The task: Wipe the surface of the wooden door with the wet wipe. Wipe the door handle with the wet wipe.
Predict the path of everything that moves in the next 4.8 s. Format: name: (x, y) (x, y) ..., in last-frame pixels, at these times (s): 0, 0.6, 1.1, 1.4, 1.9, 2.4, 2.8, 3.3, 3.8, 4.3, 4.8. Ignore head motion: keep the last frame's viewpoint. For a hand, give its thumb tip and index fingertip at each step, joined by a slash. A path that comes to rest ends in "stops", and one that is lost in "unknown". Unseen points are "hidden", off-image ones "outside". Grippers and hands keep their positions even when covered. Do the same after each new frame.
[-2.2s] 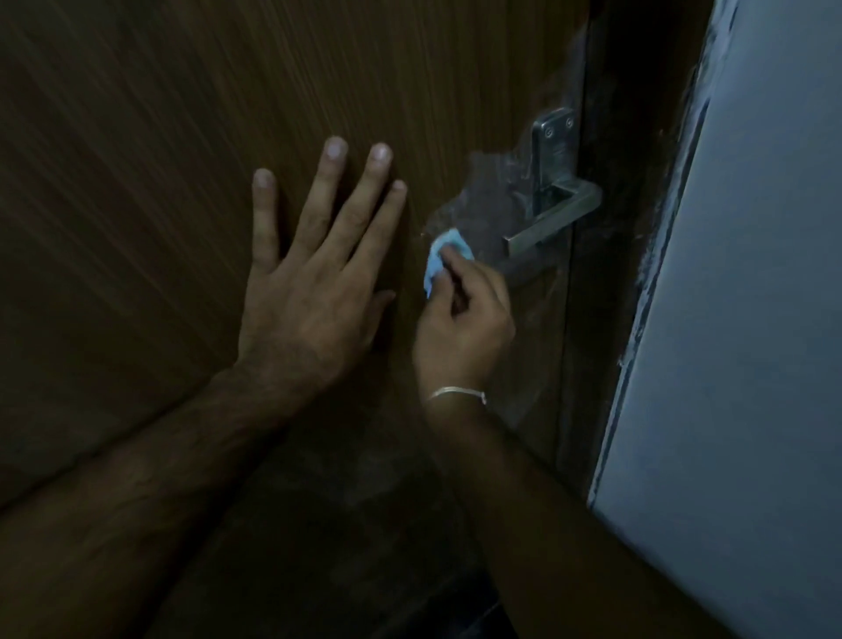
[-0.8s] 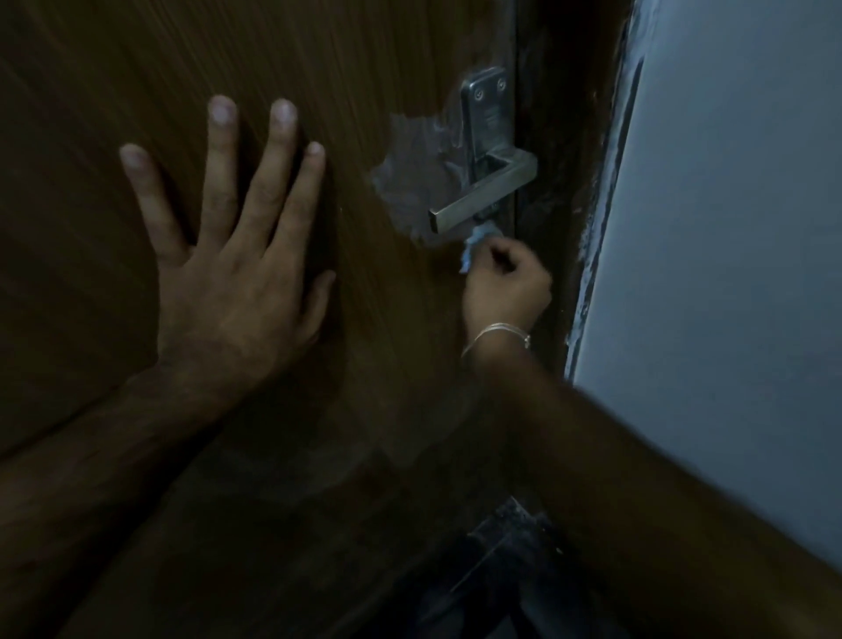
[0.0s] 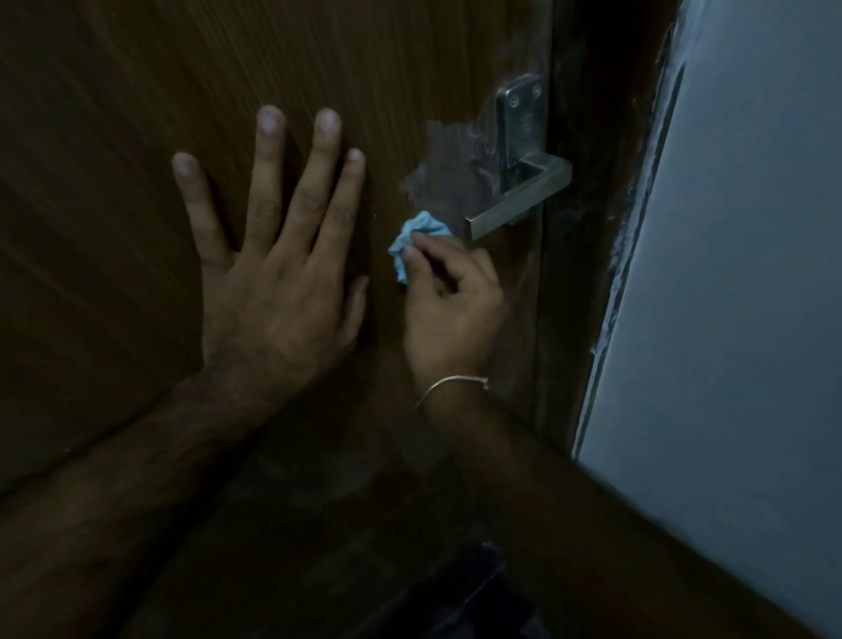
light blue wet wipe: (416, 238) (406, 188) (430, 108) (435, 142) (452, 194) (460, 205) (479, 170) (582, 202) (472, 198) (572, 105) (479, 199)
left hand: (361, 267)/(347, 140) (363, 267)/(340, 151) (362, 287)/(339, 158) (366, 278)/(340, 151) (395, 245)/(390, 111) (403, 241)/(399, 107) (417, 237)/(421, 107) (407, 239)/(416, 108) (395, 245)/(409, 112) stops
right hand: (425, 257)/(431, 238) (371, 261)/(389, 201) (364, 178)/(416, 114) (385, 211)/(421, 152) (420, 265)/(441, 199) (433, 282)/(456, 214) (443, 247)/(465, 193) (573, 215)/(587, 202) (493, 209)/(478, 193) (584, 123)/(586, 97) (487, 219)/(471, 203)

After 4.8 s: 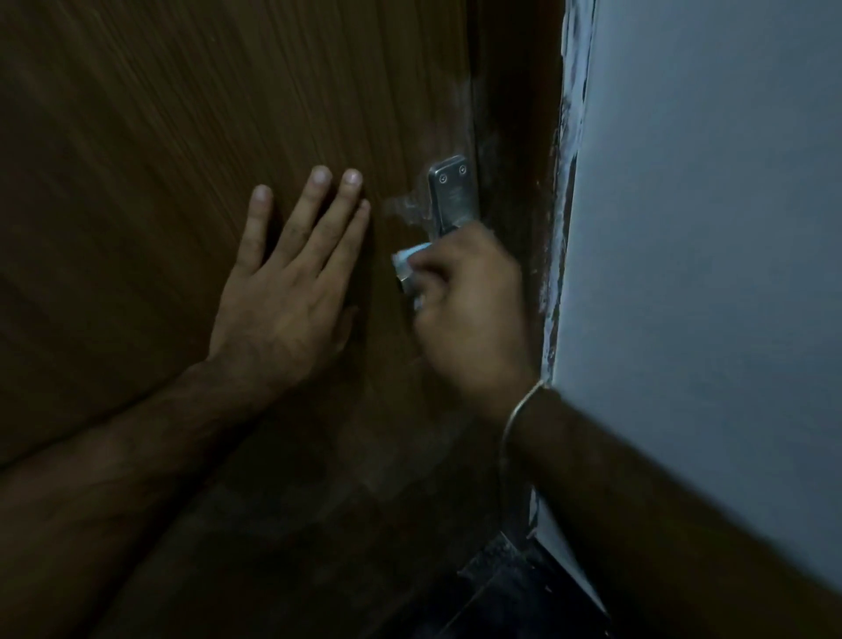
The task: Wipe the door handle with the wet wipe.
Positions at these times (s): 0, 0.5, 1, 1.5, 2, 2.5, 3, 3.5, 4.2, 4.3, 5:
light blue wet wipe: (410, 262) (354, 240) (409, 178) (427, 257) (485, 282) (444, 247) (444, 251) (421, 289) (419, 287) (426, 278) (453, 227)
left hand: (347, 300)/(349, 193) (309, 285)/(291, 176) (336, 293)/(318, 188) (322, 293)/(316, 187) (339, 287)/(334, 199) (422, 271)/(425, 248) (419, 272)/(425, 264) (409, 275)/(415, 276) (410, 272)/(415, 276) (410, 273)/(414, 271) (424, 264)/(420, 268)
right hand: (418, 278)/(405, 265) (303, 288)/(348, 232) (337, 229)/(405, 182) (374, 300)/(420, 267) (484, 291)/(492, 274) (473, 262)/(457, 223) (474, 296)/(464, 220) (445, 282)/(411, 251) (446, 290)/(417, 248) (458, 282)/(431, 243) (465, 226)/(466, 193)

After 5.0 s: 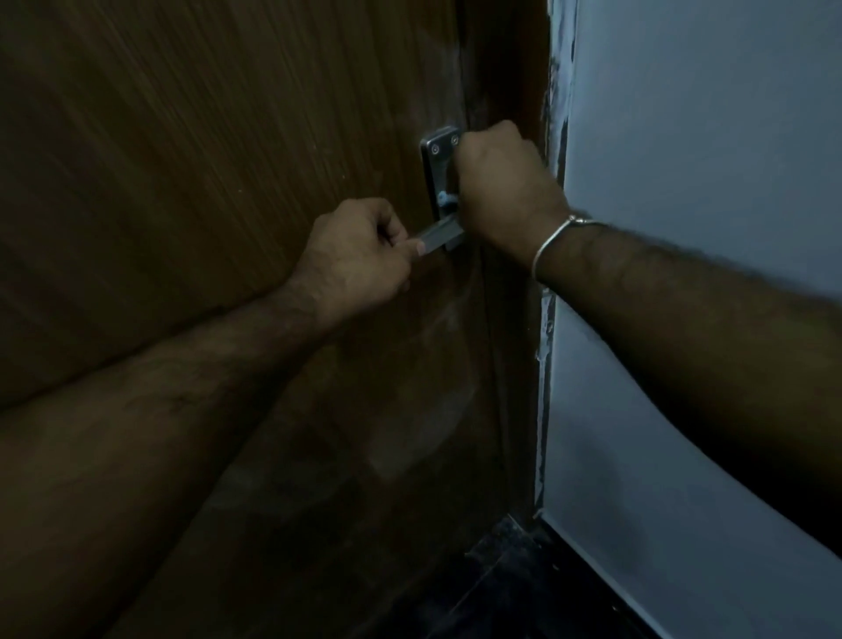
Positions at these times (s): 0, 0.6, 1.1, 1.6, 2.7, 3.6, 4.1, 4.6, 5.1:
light blue wet wipe: (447, 199) (423, 116) hidden hidden (478, 258) (455, 311) (443, 317) (429, 328) (481, 245)
left hand: (419, 235)/(415, 238) (423, 242)/(413, 245) (421, 240)/(415, 245) (424, 236)/(416, 238) (420, 306)/(390, 216) (417, 371)/(432, 290) (404, 364)/(431, 279) (403, 339)/(434, 274) (404, 322)/(402, 254)
right hand: (459, 197)/(459, 164) (433, 127)/(424, 108) unknown

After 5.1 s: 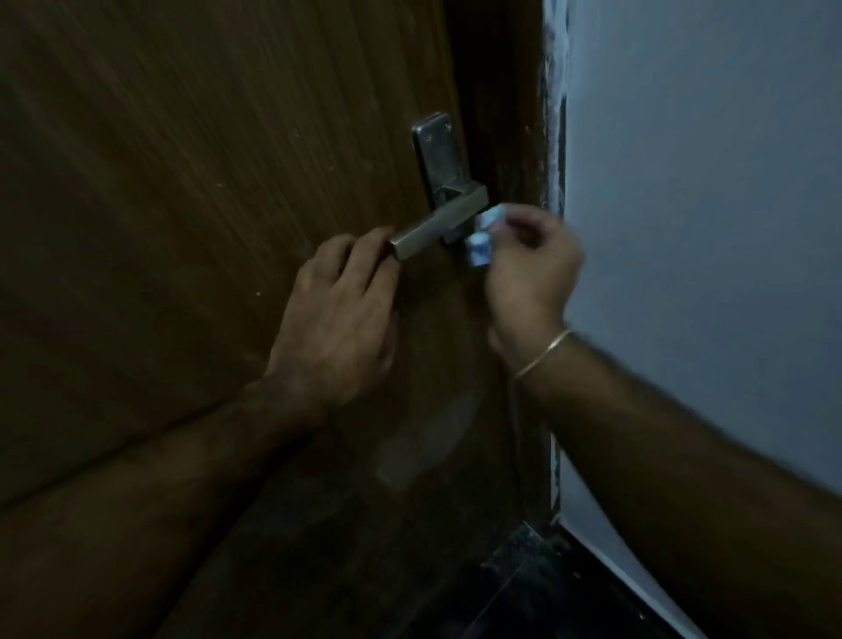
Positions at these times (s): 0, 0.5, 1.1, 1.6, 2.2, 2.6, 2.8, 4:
light blue wet wipe: (483, 236) (430, 224) (414, 244) (415, 132) (412, 106) hidden hidden (427, 106)
left hand: (404, 321)/(399, 248) (400, 242)/(400, 236) (402, 239)/(405, 237) (415, 226)/(407, 232) stops
right hand: (493, 222)/(497, 205) (439, 219)/(426, 204) (430, 240)/(407, 215) (444, 139)/(428, 116) (440, 96)/(422, 83) (430, 200)/(415, 186) (418, 148)/(415, 140) (448, 115)/(435, 87)

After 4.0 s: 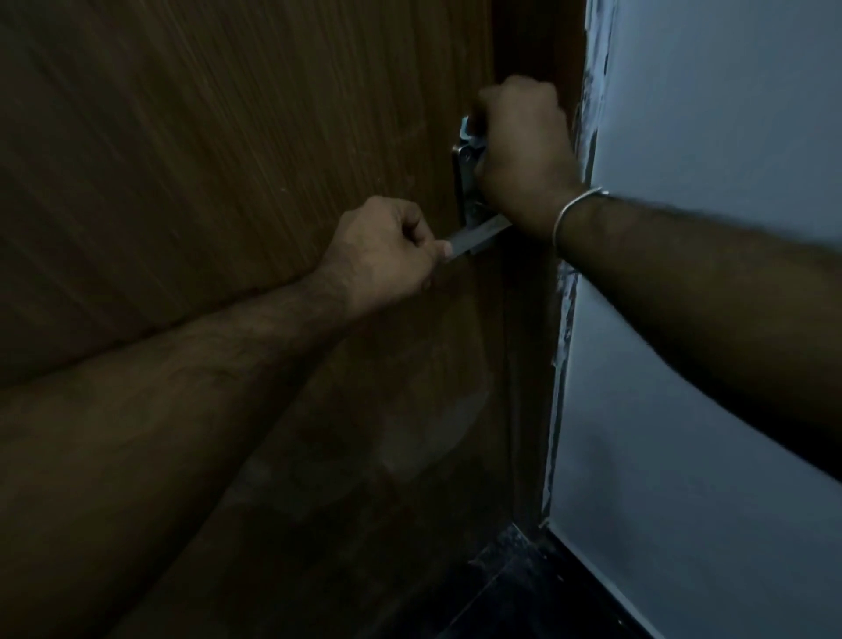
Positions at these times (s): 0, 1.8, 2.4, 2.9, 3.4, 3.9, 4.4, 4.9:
light blue wet wipe: (467, 129) hidden outside (374, 304) (402, 357) (468, 269) (513, 230) (483, 208)

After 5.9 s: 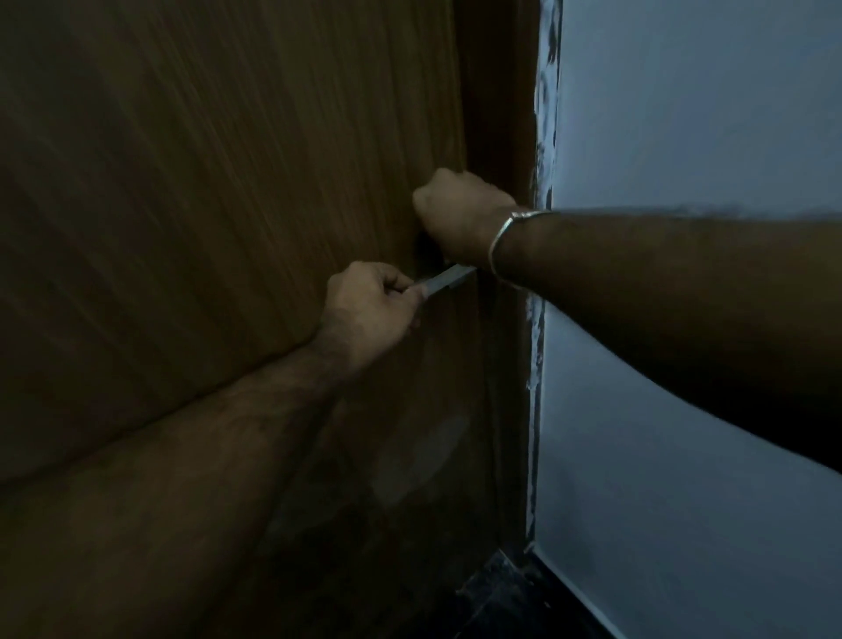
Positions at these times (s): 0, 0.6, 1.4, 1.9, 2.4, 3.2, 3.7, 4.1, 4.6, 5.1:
light blue wet wipe: (442, 231) (444, 261) (448, 304) (488, 285) (449, 221) (438, 192) (419, 267) (407, 308) (414, 280) (407, 300)
left hand: (420, 283)/(421, 290) (422, 285)/(422, 288) (422, 281)/(422, 287) (421, 282)/(421, 286) (422, 281)/(422, 285) (422, 282)/(419, 285) (409, 283)/(415, 284) (403, 279)/(416, 286) (388, 262)/(406, 288) (384, 265)/(404, 288)
right hand: (434, 231)/(427, 219) (444, 284)/(456, 267) (452, 297)/(462, 289) (486, 287)/(496, 277) (455, 237)/(456, 211) (456, 204)/(440, 179) (430, 280)/(423, 260) (420, 318)/(406, 305) (433, 284)/(424, 268) (419, 304)/(408, 293)

